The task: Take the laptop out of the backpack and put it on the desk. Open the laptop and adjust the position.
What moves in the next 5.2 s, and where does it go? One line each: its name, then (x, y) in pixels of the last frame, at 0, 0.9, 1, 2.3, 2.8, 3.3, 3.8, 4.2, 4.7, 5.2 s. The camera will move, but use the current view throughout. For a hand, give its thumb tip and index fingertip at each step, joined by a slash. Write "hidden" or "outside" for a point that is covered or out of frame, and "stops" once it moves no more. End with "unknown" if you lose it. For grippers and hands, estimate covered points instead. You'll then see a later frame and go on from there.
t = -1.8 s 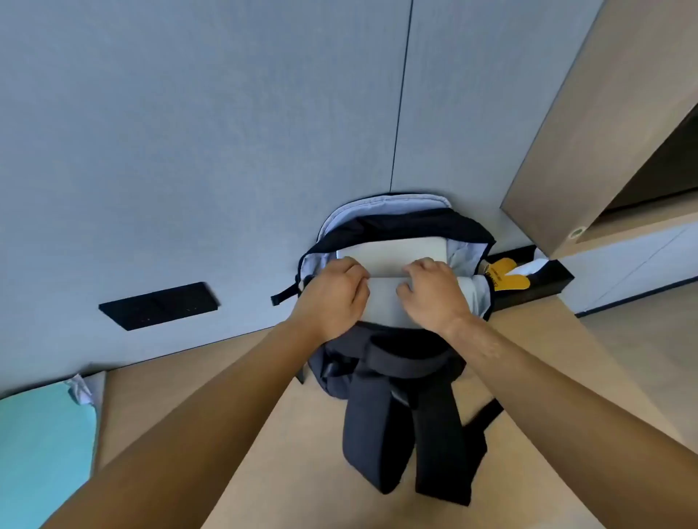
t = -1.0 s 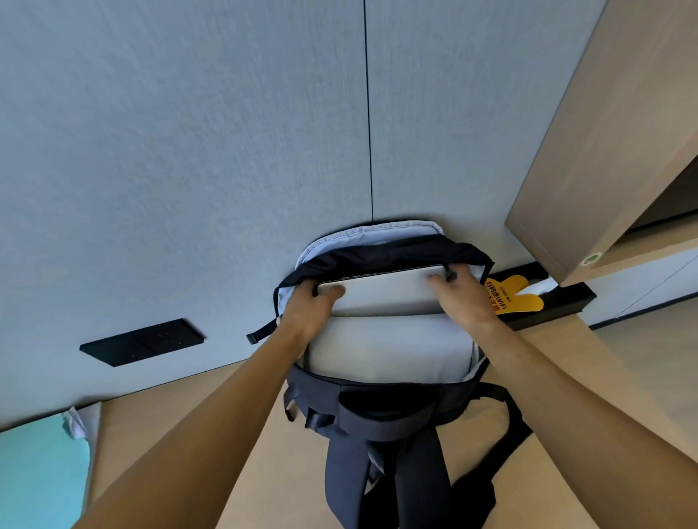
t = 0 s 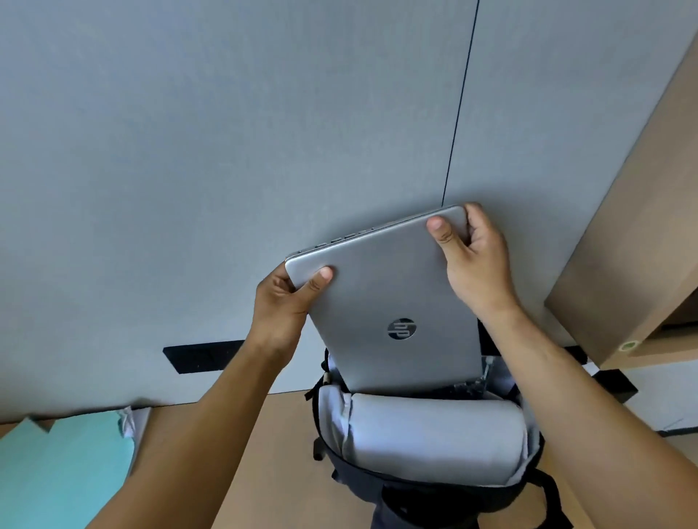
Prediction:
silver HP laptop: (395, 311) (137, 406) (140, 436) (198, 499) (200, 511) (202, 506) (201, 511) (201, 514) (191, 507) (192, 504)
left hand: (331, 272)/(329, 260) (74, 418)/(119, 414) (74, 440)/(116, 436) (211, 439)/(186, 446) (221, 449)/(204, 448) (214, 447)/(207, 447) (215, 450)/(211, 445) (217, 453)/(210, 446) outside outside
right hand: (433, 215)/(443, 234) (151, 319)/(185, 327) (170, 362)/(203, 361) (263, 473)/(266, 477) (261, 483)/(275, 493) (264, 480)/(286, 490) (261, 488)/(285, 493) (263, 487)/(281, 500) outside/(204, 504) outside/(181, 526)

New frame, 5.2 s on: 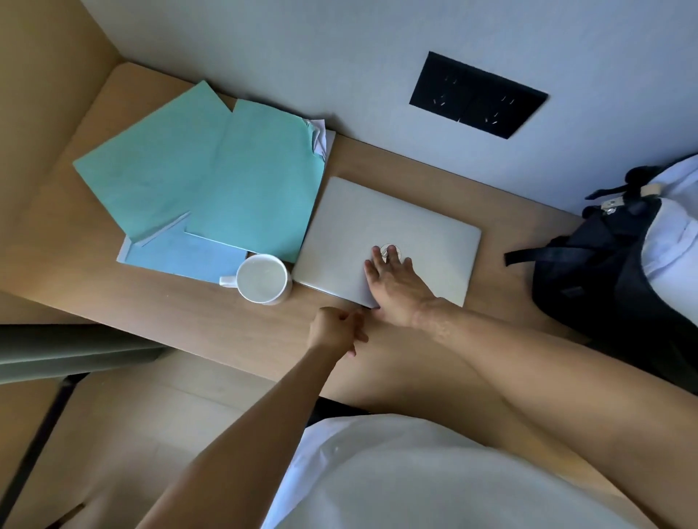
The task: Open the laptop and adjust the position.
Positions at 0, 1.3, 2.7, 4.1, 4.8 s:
silver HP laptop: (386, 249) (389, 255) (391, 254) (394, 252) (403, 234)
white mug: (263, 279) (259, 278) (237, 302) stops
left hand: (356, 314)/(359, 335) (329, 270)/(314, 248) (324, 276)/(297, 273) (329, 273)/(320, 264) (354, 287)/(330, 258)
right hand: (377, 305)/(373, 261) (440, 312)/(464, 309) (438, 312)/(458, 320) (466, 284)/(468, 287) (521, 197)/(527, 198)

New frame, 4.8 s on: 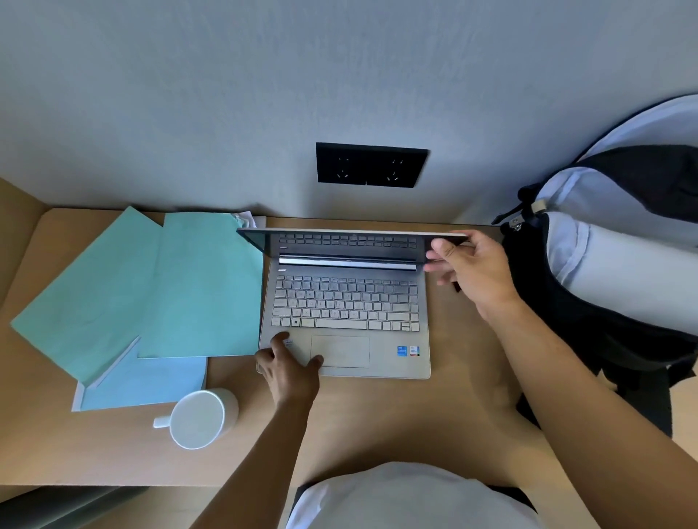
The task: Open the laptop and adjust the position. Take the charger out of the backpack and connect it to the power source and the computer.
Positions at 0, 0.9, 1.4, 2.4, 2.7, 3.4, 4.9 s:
silver HP laptop: (347, 299) (350, 274) (350, 274) (350, 294) (350, 308) (349, 309) (343, 301)
black backpack with grey lining: (611, 278) (611, 278) (611, 278) (611, 278) (611, 278) (611, 278) (626, 290)
left hand: (320, 359)/(289, 337) (319, 360)/(289, 338) (315, 349)/(281, 336) (314, 374)/(280, 367) (315, 384)/(276, 378) (323, 401)/(282, 380) (621, 263)/(589, 261)
right hand: (434, 243)/(440, 240) (425, 174)/(442, 191) (426, 177)/(436, 194) (431, 205)/(436, 211) (434, 219)/(441, 223) (430, 216)/(436, 223) outside/(669, 291)

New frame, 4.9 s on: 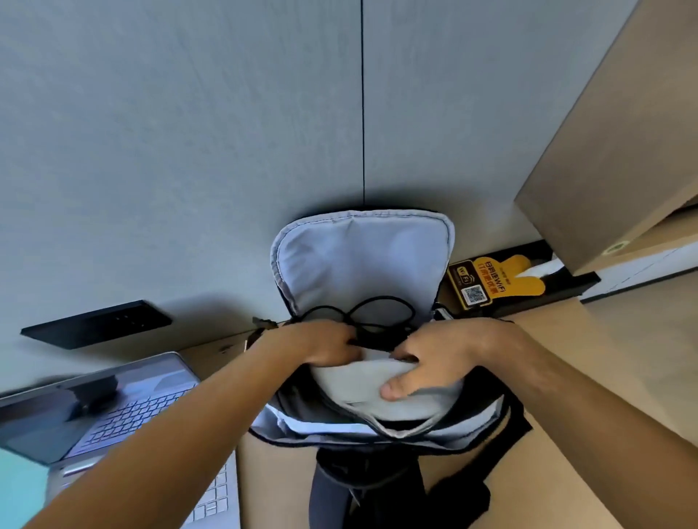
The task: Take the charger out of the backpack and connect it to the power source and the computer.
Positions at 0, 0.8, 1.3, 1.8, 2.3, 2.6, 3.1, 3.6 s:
black backpack with grey lining: (376, 376) (401, 391) (394, 370) (414, 348) stops
black laptop charger with cable: (371, 316) (359, 294) (350, 275) (139, 335) outside outside outside outside
left hand: (362, 351)/(353, 348) (345, 354)/(341, 364) (334, 332)/(322, 326) (101, 339)/(168, 318) outside outside/(4, 511) outside/(70, 483) outside/(126, 493)
right hand: (381, 387)/(398, 374) (349, 359)/(349, 333) (366, 309)/(362, 264) (94, 337)/(121, 326) (123, 492)/(107, 495) outside outside/(135, 514) outside

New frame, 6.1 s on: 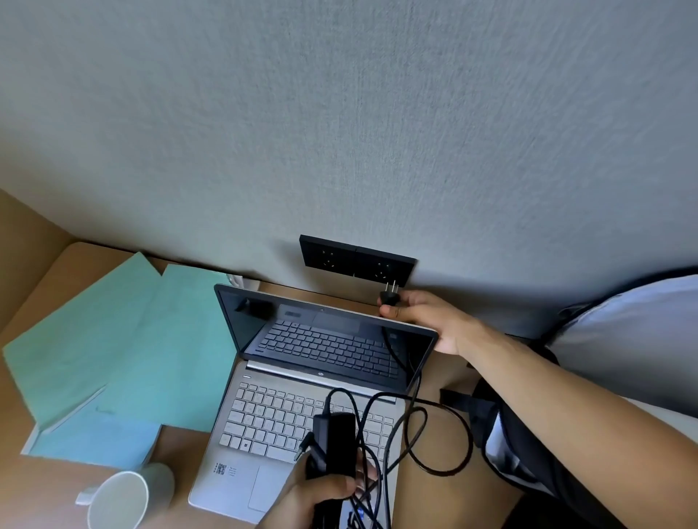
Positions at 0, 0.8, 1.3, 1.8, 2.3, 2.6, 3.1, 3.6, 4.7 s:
black laptop charger with cable: (338, 447) (381, 362) (381, 369) (380, 374) (367, 445) (359, 471) (365, 520) outside (338, 515)
left hand: (359, 518)/(362, 471) (376, 394)/(368, 366) (373, 405)/(366, 378) (370, 410)/(362, 384) (370, 486)/(364, 469) (381, 495)/(377, 482) (383, 514)/(394, 513) (373, 511)/(391, 510) (344, 515)/(358, 515)
right hand: (383, 313)/(374, 304) (372, 304)/(363, 306) (372, 291)/(361, 297) (369, 285)/(363, 293) (433, 287)/(419, 293) (408, 456)/(396, 457) (406, 508)/(409, 481) outside/(475, 488) (434, 499)/(436, 489)

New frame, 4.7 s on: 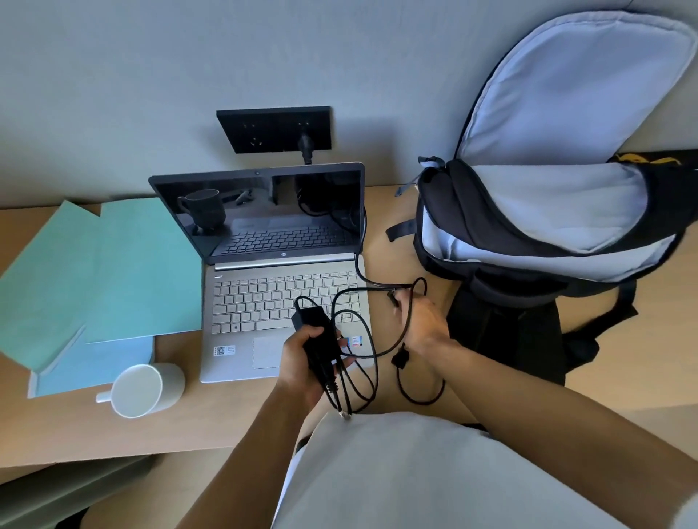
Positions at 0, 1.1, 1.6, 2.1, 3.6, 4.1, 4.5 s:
black laptop charger with cable: (324, 340) (459, 333) (478, 333) (468, 310) (467, 324) stops
left hand: (327, 332)/(338, 330) (466, 283)/(448, 289) unknown
right hand: (398, 310)/(399, 305) (499, 305)/(481, 313) (469, 286)/(464, 307) (384, 287)/(382, 300) (376, 272)/(380, 274) stops

